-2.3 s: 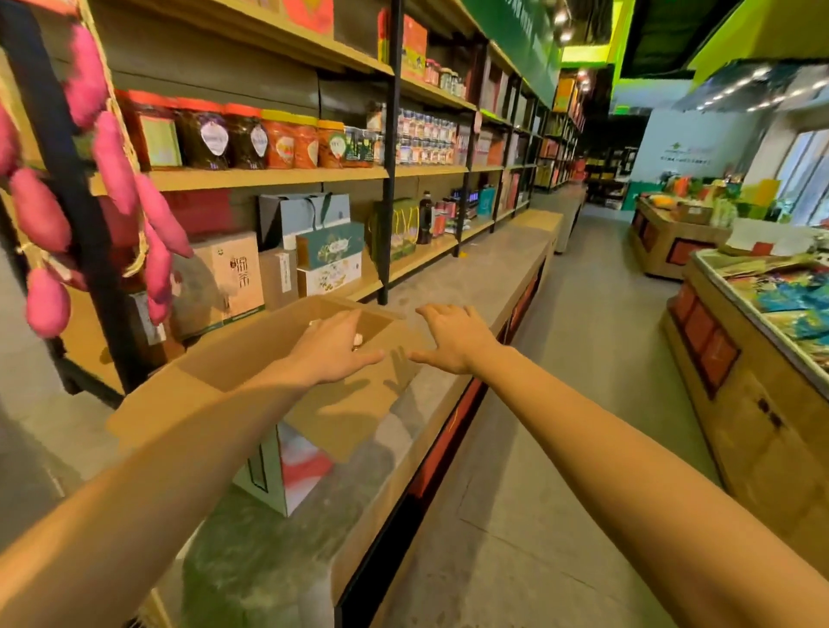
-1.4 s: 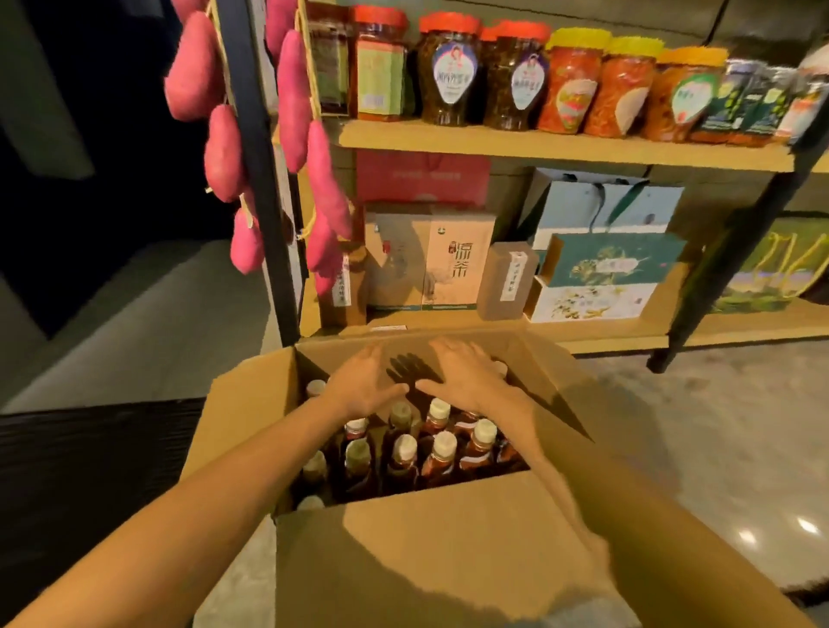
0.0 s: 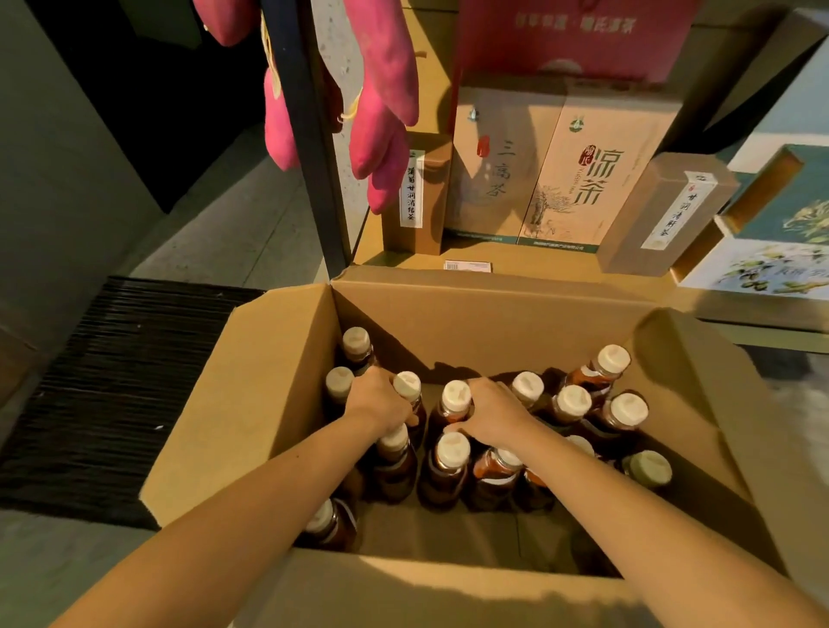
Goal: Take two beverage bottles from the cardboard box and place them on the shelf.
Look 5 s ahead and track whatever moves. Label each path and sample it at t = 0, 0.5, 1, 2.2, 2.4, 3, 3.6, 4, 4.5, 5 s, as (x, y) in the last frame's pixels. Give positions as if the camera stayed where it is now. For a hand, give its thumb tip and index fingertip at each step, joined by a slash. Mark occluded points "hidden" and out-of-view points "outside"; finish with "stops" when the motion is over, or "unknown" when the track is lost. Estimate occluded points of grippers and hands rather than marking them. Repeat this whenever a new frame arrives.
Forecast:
Nescafe coffee bottle: (409, 410) (408, 396) (377, 261) hidden hidden hidden hidden hidden hidden hidden
Nescafe coffee bottle: (451, 414) (453, 395) (449, 274) hidden hidden hidden hidden hidden hidden hidden
left hand: (410, 412)/(394, 385) (429, 389)/(418, 364) (400, 217)/(381, 192) unknown
right hand: (440, 426)/(450, 398) (433, 396)/(440, 366) (423, 244)/(438, 219) unknown

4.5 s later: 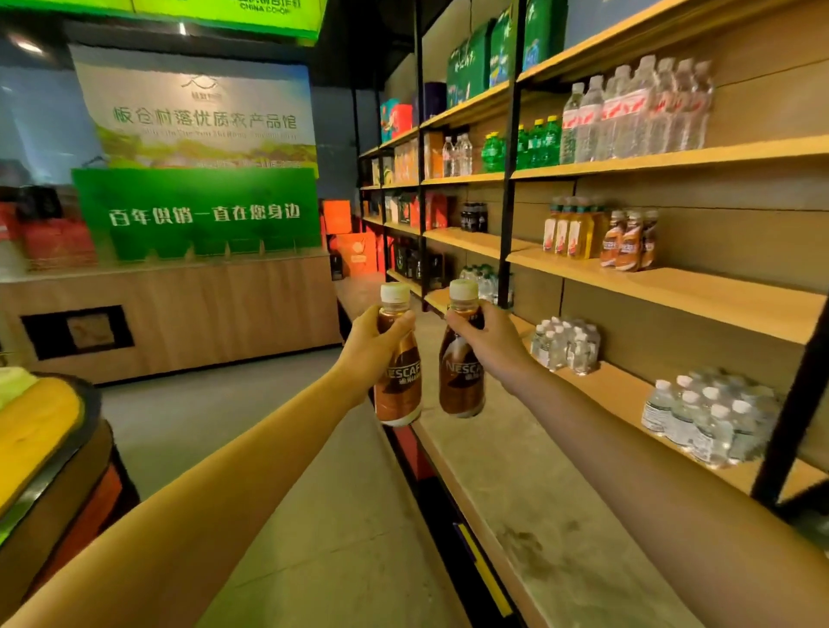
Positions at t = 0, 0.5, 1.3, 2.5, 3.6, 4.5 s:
Nescafe coffee bottle: (396, 357) (458, 287) (544, 246) (590, 243) (606, 243) (578, 235)
Nescafe coffee bottle: (462, 351) (493, 287) (557, 241) (585, 235) (604, 236) (591, 237)
left hand: (412, 312)/(410, 314) (468, 259)/(466, 261) (554, 224)/(559, 226) (595, 228)/(597, 220) (604, 264)/(606, 257) (600, 289)/(629, 272)
right hand: (447, 309)/(449, 314) (482, 261)/(487, 262) (561, 225)/(569, 225) (599, 234)/(625, 225) (606, 262)/(628, 263) (616, 294)/(653, 289)

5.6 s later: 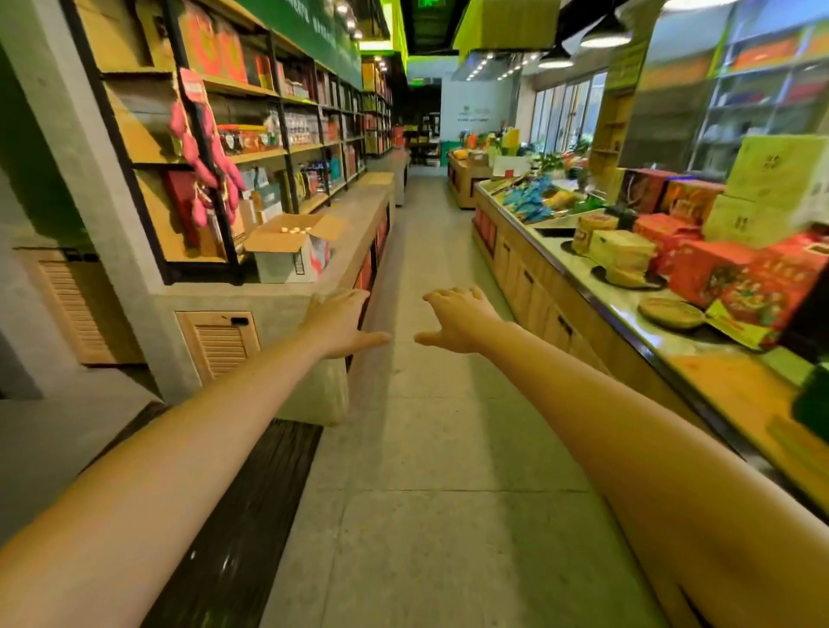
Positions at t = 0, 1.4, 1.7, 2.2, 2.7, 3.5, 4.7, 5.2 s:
Nescafe coffee bottle: hidden hidden hidden hidden (288, 247) (288, 247) (287, 234) (279, 190)
Nescafe coffee bottle: hidden hidden hidden hidden (293, 237) (293, 237) (288, 223) (284, 180)
left hand: (395, 334)/(369, 288) (390, 197)/(378, 186) (379, 196)/(367, 187) (337, 193)/(324, 186) (294, 210)/(276, 207) (292, 239)/(272, 243) (288, 234)/(287, 233) (275, 182)/(271, 183)
right hand: (412, 337)/(425, 297) (395, 201)/(398, 191) (382, 198)/(381, 186) (336, 194)/(333, 185) (298, 208)/(289, 203) (286, 237)/(279, 236) (283, 226)/(280, 227) (274, 177)/(269, 176)

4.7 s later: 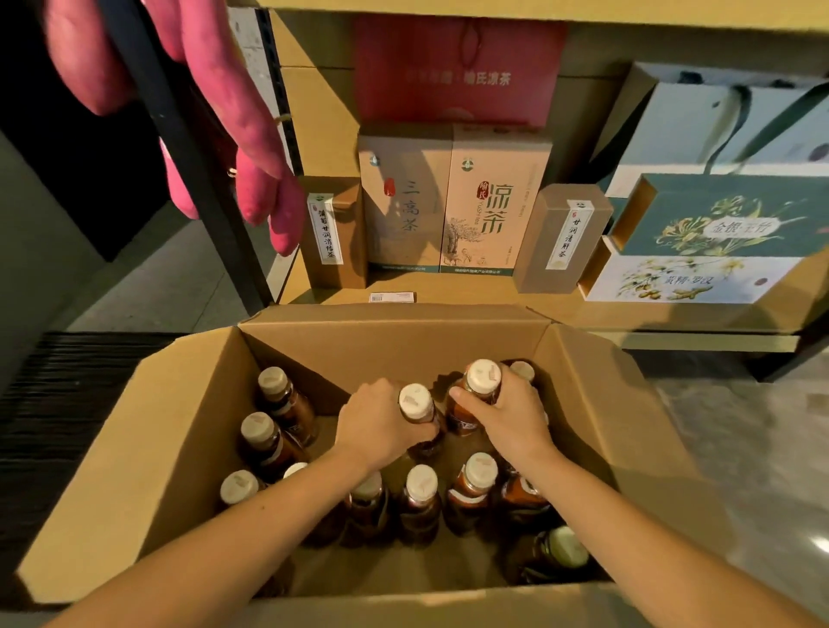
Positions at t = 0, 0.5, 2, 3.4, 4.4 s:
Nescafe coffee bottle: (420, 422) (325, 293) hidden hidden hidden
Nescafe coffee bottle: (471, 399) (427, 261) hidden hidden hidden
left hand: (435, 422)/(415, 421) (351, 232)/(335, 225) unknown
right hand: (449, 388)/(465, 373) (381, 194)/(419, 169) unknown

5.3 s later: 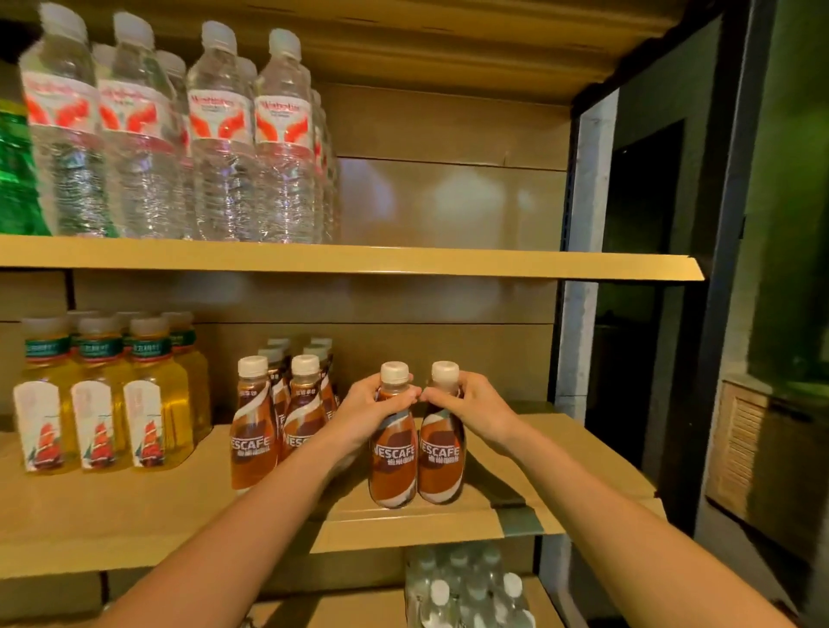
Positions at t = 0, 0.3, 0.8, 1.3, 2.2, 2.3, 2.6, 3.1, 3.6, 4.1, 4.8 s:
Nescafe coffee bottle: (394, 438) (395, 432) (394, 426) (391, 398) (394, 394) (394, 394) (394, 394) hidden hidden hidden hidden
Nescafe coffee bottle: (442, 435) (443, 430) (442, 425) (429, 395) (434, 394) (434, 394) (434, 394) hidden hidden hidden hidden
left hand: (418, 389)/(417, 375) (419, 389)/(408, 363) (418, 470)/(385, 434) (408, 435)/(383, 416) (445, 460)/(416, 406) (484, 475)/(454, 409) outside/(724, 536) unknown
right hand: (418, 387)/(420, 387) (422, 383)/(426, 368) (424, 468)/(442, 429) (416, 430)/(433, 408) (463, 444)/(481, 404) (492, 463)/(510, 419) (801, 627)/(815, 564) unknown

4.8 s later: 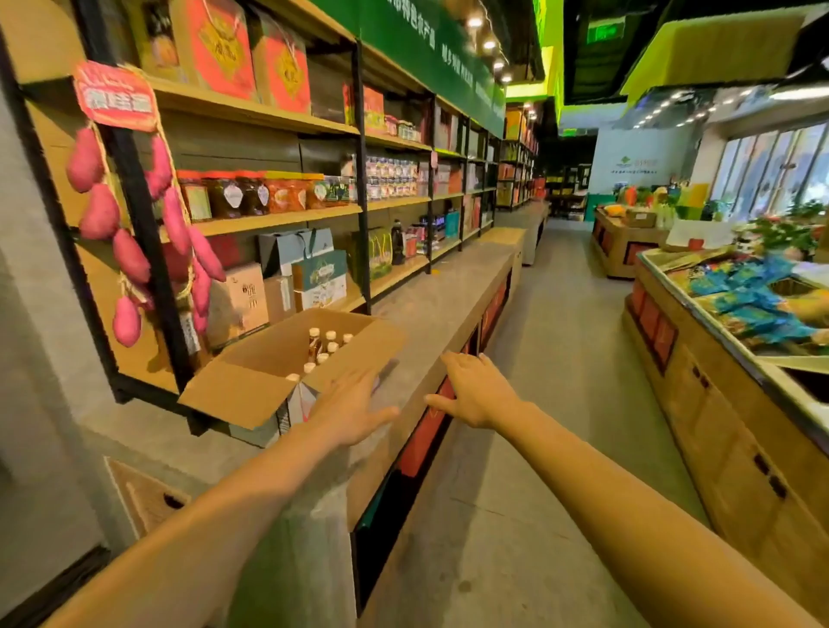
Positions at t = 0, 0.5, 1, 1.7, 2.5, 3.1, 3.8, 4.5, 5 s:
Nescafe coffee bottle: hidden hidden (326, 371) (326, 371) (329, 369) (320, 334) (313, 280) (373, 456) hidden
Nescafe coffee bottle: hidden hidden (336, 359) (336, 359) (336, 358) (324, 326) (327, 252) (318, 362) hidden
left hand: (402, 406)/(382, 372) (354, 331)/(330, 310) (321, 336)/(297, 321) (339, 354)/(311, 346) (333, 369)/(321, 369) (320, 335)/(307, 332) (304, 257)/(295, 265) (366, 343)/(346, 354) unknown
right hand: (423, 394)/(439, 350) (362, 327)/(365, 310) (338, 318)/(337, 316) (331, 351)/(311, 341) (334, 369)/(325, 368) (317, 336)/(310, 332) (307, 244)/(301, 244) (315, 303)/(239, 349) unknown

